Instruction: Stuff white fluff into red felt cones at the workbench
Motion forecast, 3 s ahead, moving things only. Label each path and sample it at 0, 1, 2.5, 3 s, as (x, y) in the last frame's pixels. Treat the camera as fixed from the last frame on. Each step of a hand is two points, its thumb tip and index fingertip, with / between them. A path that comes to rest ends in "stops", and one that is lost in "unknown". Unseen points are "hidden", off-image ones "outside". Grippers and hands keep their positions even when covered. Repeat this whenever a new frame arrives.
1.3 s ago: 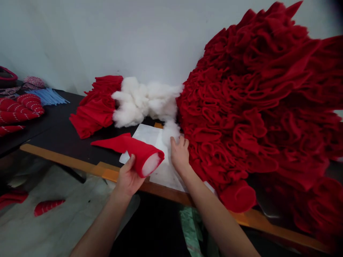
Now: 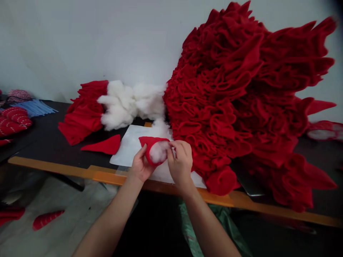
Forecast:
red felt cone: (153, 148) (145, 151) (140, 155) (138, 157)
white fluff tuft: (160, 151) (150, 157) (145, 161) (143, 160)
left hand: (149, 144)/(154, 141) (138, 146)/(147, 143) (136, 150)/(145, 148) (123, 148)/(137, 146)
right hand: (172, 149)/(167, 145) (161, 161)/(156, 152) (149, 164)/(144, 159) (164, 175)/(166, 164)

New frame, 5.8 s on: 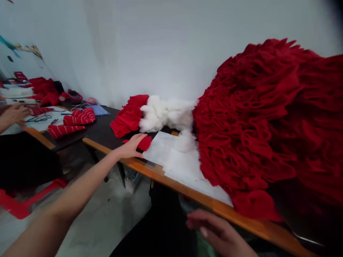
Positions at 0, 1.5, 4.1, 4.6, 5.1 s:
red felt cone: (143, 143) (166, 146) (169, 165) (174, 171) (174, 171)
small white fluff clump: (185, 141) (176, 132) (175, 134) stops
left hand: (144, 158)/(148, 139) (178, 142)/(175, 131) (165, 146)/(166, 141) (173, 152)/(168, 140) (168, 149)/(173, 147)
right hand: (189, 210)/(182, 204) (198, 130)/(202, 129) unknown

